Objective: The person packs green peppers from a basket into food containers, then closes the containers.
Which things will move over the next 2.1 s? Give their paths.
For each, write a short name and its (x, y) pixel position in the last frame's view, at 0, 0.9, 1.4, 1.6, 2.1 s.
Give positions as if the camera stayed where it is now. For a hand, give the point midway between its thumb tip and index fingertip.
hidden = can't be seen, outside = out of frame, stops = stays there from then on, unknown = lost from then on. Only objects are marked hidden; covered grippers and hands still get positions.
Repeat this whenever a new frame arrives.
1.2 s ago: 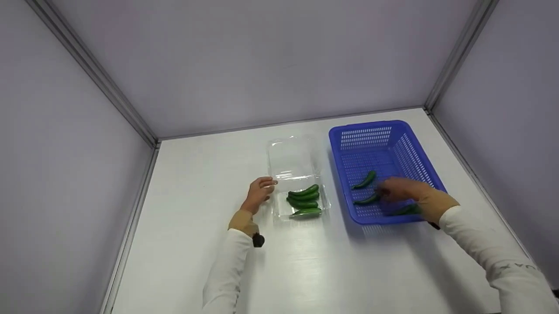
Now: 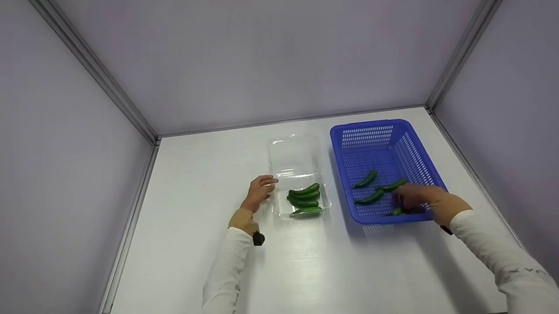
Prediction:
plump green pepper: (402, 210) (393, 206) (377, 190) (372, 184) hidden
right hand: (399, 202) (394, 202) (381, 188) (378, 184) unknown

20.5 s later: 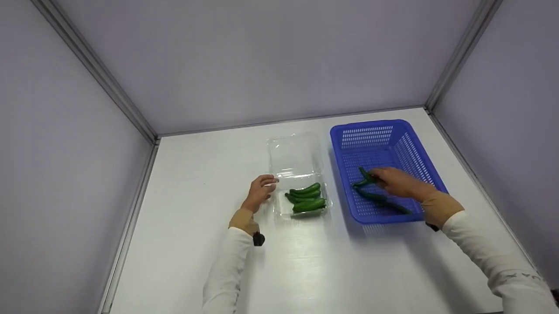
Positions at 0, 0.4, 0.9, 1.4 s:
slender green pepper: (369, 176) (361, 174) (348, 176) hidden
right hand: (371, 180) (362, 177) (351, 178) unknown

